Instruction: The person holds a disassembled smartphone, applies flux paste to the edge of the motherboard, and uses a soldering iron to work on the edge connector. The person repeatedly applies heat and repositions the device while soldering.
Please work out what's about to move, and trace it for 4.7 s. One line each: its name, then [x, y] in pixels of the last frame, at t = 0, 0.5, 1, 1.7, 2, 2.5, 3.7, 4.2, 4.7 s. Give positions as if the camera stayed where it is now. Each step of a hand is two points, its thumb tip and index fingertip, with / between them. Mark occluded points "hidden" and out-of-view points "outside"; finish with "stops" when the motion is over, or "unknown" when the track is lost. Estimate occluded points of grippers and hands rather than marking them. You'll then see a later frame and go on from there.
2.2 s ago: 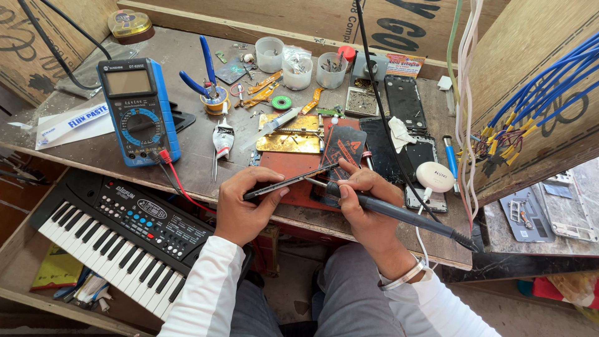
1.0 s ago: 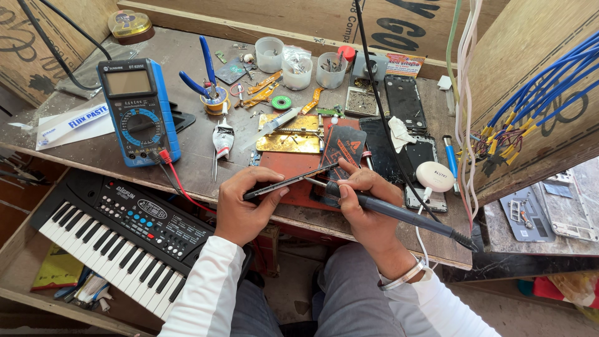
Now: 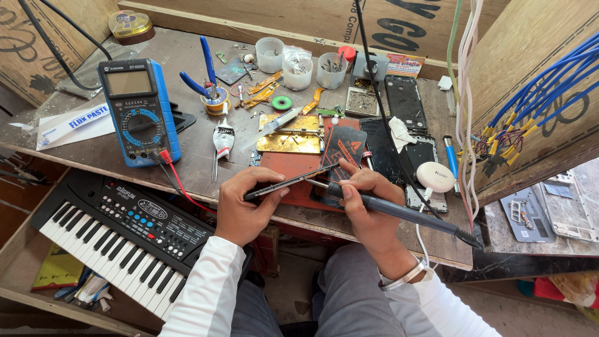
disassembled black smartphone: [291, 182] [292, 181] [292, 181] [291, 181] [295, 175] [304, 169] [308, 167] [311, 169] [306, 173]
dark gray soldering iron: [391, 209] [393, 207] [391, 208] [396, 209] [401, 207] [406, 140] [366, 115] [357, 109] [315, 86]
right hand: [346, 184]/[345, 187] [348, 182]/[349, 187] [345, 183]/[347, 187] [352, 184]/[350, 192] [356, 182]/[353, 189] [376, 127]/[378, 119] [342, 110]/[331, 105] [326, 108]/[320, 102] [287, 97]/[282, 90]

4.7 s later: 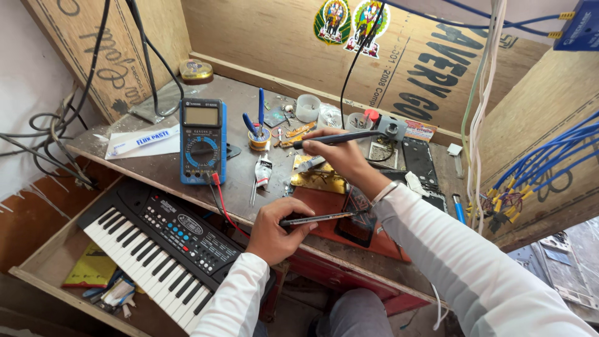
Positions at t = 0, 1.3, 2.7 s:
dark gray soldering iron: [333, 139] [310, 141] [311, 139]
right hand: [307, 146]/[304, 139] [287, 146]/[287, 144] [285, 145]/[285, 141]

